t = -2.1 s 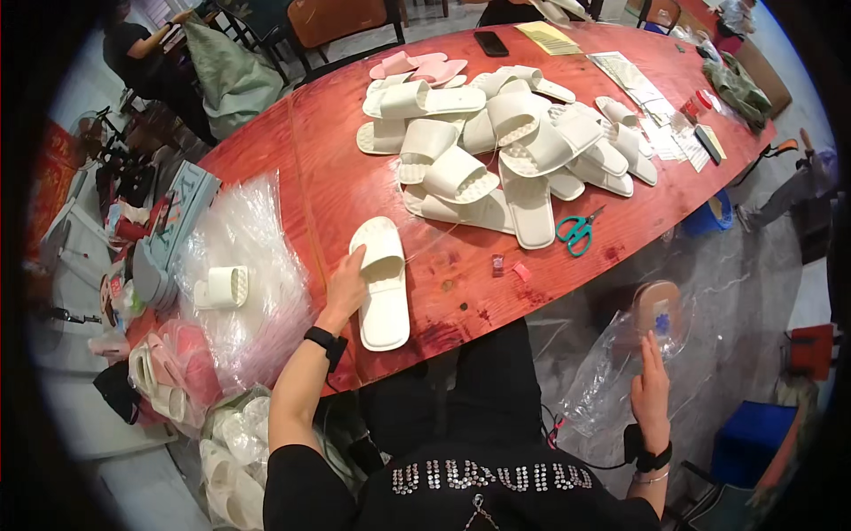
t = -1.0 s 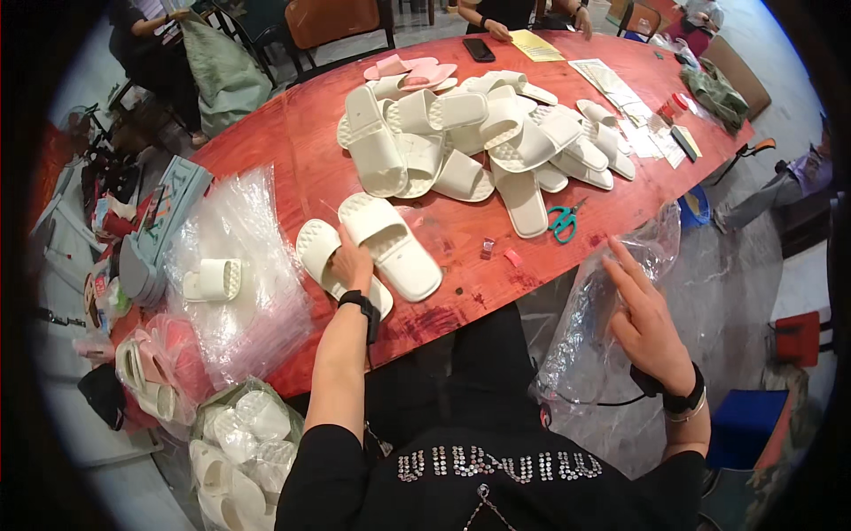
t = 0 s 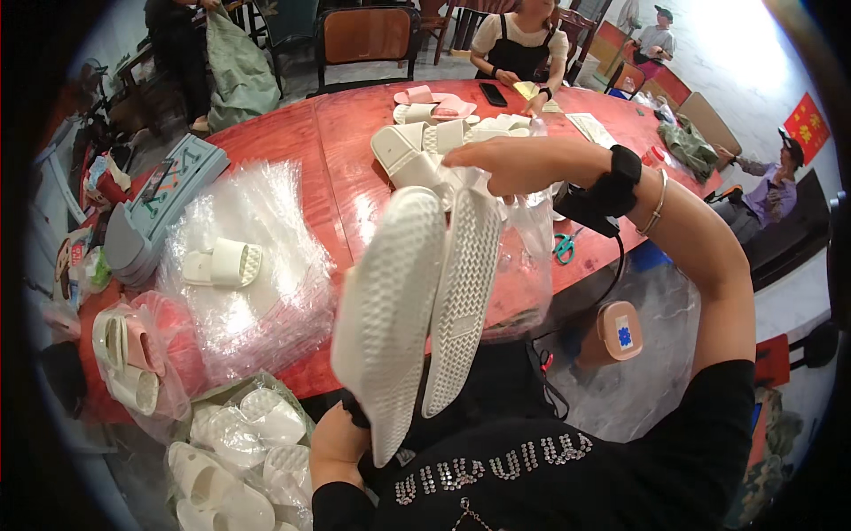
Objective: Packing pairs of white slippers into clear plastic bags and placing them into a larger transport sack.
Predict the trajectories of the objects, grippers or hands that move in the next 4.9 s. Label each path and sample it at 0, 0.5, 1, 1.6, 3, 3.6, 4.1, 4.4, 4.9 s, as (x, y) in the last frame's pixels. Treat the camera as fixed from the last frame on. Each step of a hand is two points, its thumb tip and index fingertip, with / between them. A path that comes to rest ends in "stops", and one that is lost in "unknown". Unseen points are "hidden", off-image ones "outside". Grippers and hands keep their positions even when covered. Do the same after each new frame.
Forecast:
white slipper: (461, 299) (450, 312) (384, 275) (355, 277) (366, 300) (375, 295) (343, 328) (210, 527) (237, 530)
white slipper: (391, 319) (462, 324) (436, 300) (414, 287) (419, 281) (428, 294) (401, 331) (226, 489) (216, 486)
clear plastic bag: (516, 252) (486, 172) (408, 237) (391, 289) (395, 298) (406, 294) (368, 331) outside outside
left hand: (399, 284)/(414, 265) (431, 281)/(447, 261) (397, 281)/(358, 252) (403, 277)/(377, 245) (413, 399)/(405, 345) (373, 335)/(356, 328) (376, 369)/(339, 348) outside outside
right hand: (502, 186)/(457, 167) (516, 240)/(448, 235) (481, 325)/(421, 326) (473, 339)/(447, 321) (474, 355)/(455, 344) (445, 315)/(448, 313) (423, 349)/(408, 349) (272, 479)/(257, 464) (243, 475)/(208, 442)

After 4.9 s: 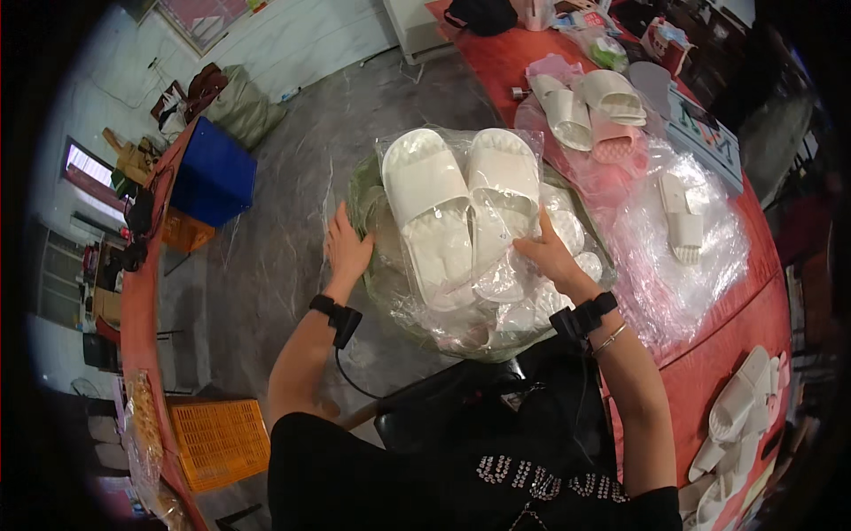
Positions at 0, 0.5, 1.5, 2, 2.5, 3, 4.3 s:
white slipper: (431, 212) (399, 231) (404, 235) hidden hidden hidden hidden
clear plastic bag: (463, 226) (424, 273) (418, 256) (465, 299) stops
left hand: (361, 225)/(342, 205) (347, 202)/(344, 200) (373, 211)/(371, 218) (371, 211)/(371, 187) (619, 362)/(642, 347) (674, 342)/(690, 329) (679, 233)/(673, 217)
right hand: (519, 244)/(538, 203) (454, 234)/(430, 201) (416, 282)/(413, 266) (577, 289)/(574, 275) (664, 417)/(664, 408) (657, 502)/(662, 502) (688, 332)/(695, 310)

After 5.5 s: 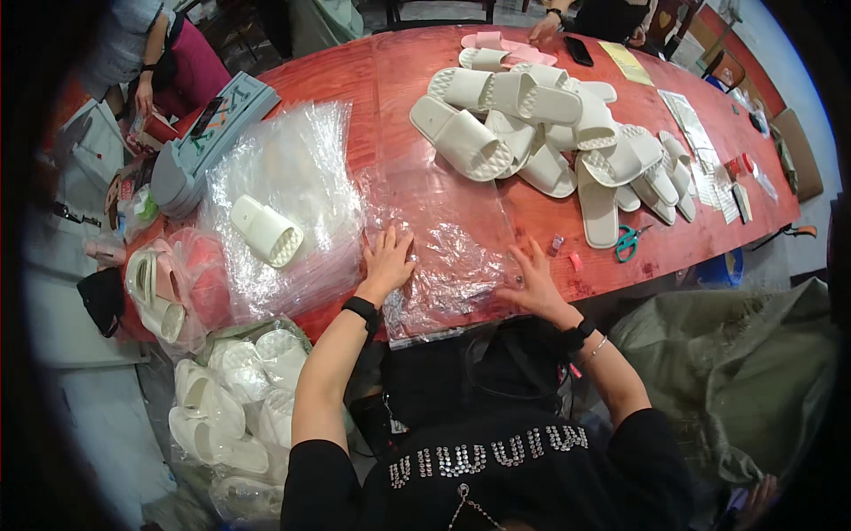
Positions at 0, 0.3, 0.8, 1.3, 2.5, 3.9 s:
clear plastic bag: (439, 252) (441, 254) (444, 233) (427, 283) (438, 254) (438, 276)
white slipper: (459, 137) (459, 137) (459, 137) (459, 137) (459, 137) (419, 164)
white slipper: (465, 88) (465, 88) hidden hidden (471, 89) (430, 109)
left hand: (412, 266)/(407, 232) (410, 262)/(410, 235) (450, 295)/(453, 279) (429, 282)/(423, 280) (476, 116)/(448, 94) (423, 151)/(397, 118)
right hand: (505, 286)/(515, 245) (500, 313)/(489, 289) (495, 302)/(491, 286) (465, 295)/(456, 278) (470, 312)/(458, 298) (475, 316)/(470, 312)

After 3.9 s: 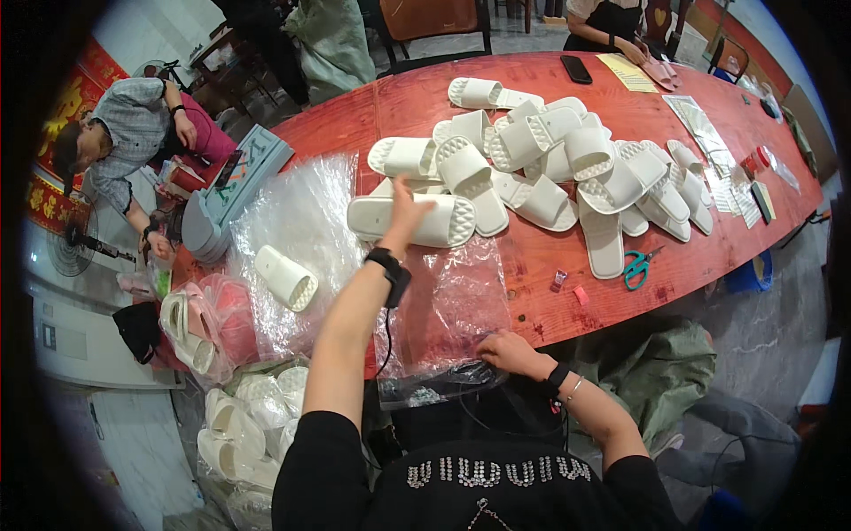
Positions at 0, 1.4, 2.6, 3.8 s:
clear plastic bag: (445, 319) (453, 329) (454, 319) (453, 272)
white slipper: (410, 219) (443, 237) (443, 237) (436, 359)
white slipper: (472, 183) (514, 215) (478, 238) (437, 345)
left hand: (425, 200)/(396, 170) (470, 220)/(454, 197) (455, 217)/(454, 207) (429, 333)/(433, 326)
right hand: (482, 356)/(478, 352) (478, 371)/(475, 369) (496, 370)/(489, 365) (504, 352)/(485, 330)

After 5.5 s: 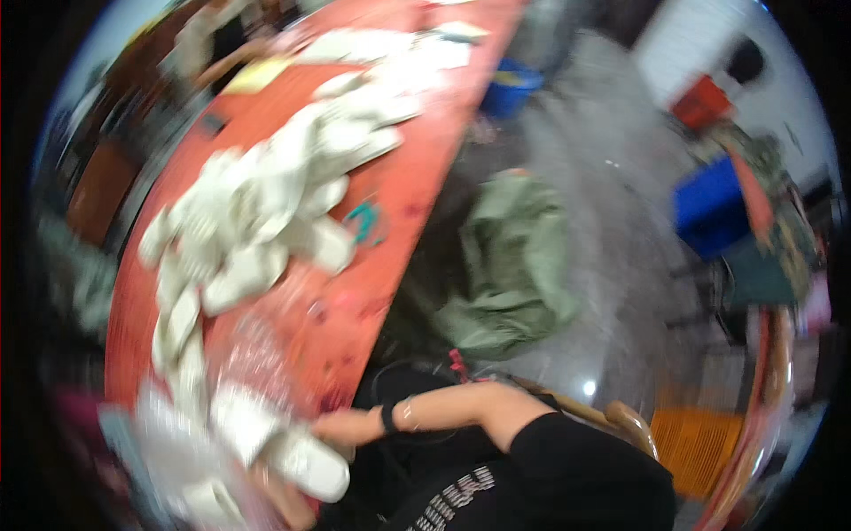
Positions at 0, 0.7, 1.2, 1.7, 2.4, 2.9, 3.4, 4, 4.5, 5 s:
clear plastic bag: (255, 372) (301, 363) (297, 381) (302, 371) (279, 364) (374, 392) (449, 366) (470, 325) (463, 343) (425, 340)
white slipper: hidden (293, 391) (262, 395) (271, 387) (251, 376) (268, 418) (407, 337) (445, 291) hidden hidden
white slipper: (277, 442) (312, 380) (280, 368) (289, 350) (276, 367) (323, 399) (445, 351) (473, 320) (468, 314) hidden
green woven sack: (516, 265) (516, 265) (516, 265) (516, 265) (516, 265) (520, 257) (501, 259) (511, 259) (509, 282) (490, 313)
left hand: (343, 288)/(343, 271) (309, 417)/(297, 412) (268, 419)/(246, 403) (311, 456)/(302, 442) (284, 422)/(284, 411) (309, 487)/(303, 466) (379, 402)/(367, 383) (398, 337)/(396, 324) (452, 327)/(445, 310) (407, 334)/(406, 330)
right hand: (327, 452)/(316, 448) (346, 415)/(336, 403) (374, 440)/(365, 438) (367, 406)/(374, 403) (312, 450)/(291, 423) (490, 314)/(491, 297) (506, 351)/(491, 333) (461, 377)/(452, 374) (454, 396)/(448, 402) (492, 407)/(484, 414)

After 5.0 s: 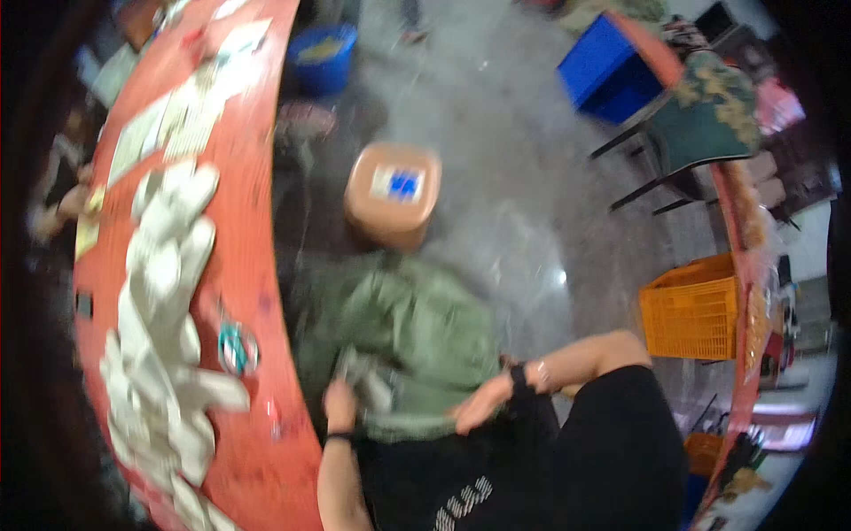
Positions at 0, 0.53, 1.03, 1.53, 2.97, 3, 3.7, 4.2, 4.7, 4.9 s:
clear plastic bag: (370, 382) (382, 378) (384, 371) (382, 362) hidden hidden hidden hidden hidden hidden
green woven sack: (406, 345) (412, 350) (396, 340) (414, 329) (374, 355) (374, 356) (312, 469) stops
left hand: (350, 389)/(347, 385) (371, 399)/(371, 388) (376, 410)/(377, 392) (371, 399)/(334, 367) (310, 395)/(301, 386) (313, 394)/(303, 386) (254, 445)/(249, 438) outside outside outside
right hand: (462, 431)/(461, 434) (453, 393)/(455, 385) (437, 325)/(443, 344) (521, 276)/(496, 290) (510, 285)/(503, 296) (512, 287)/(507, 295) (328, 464)/(311, 457) (314, 524)/(306, 521) outside outside

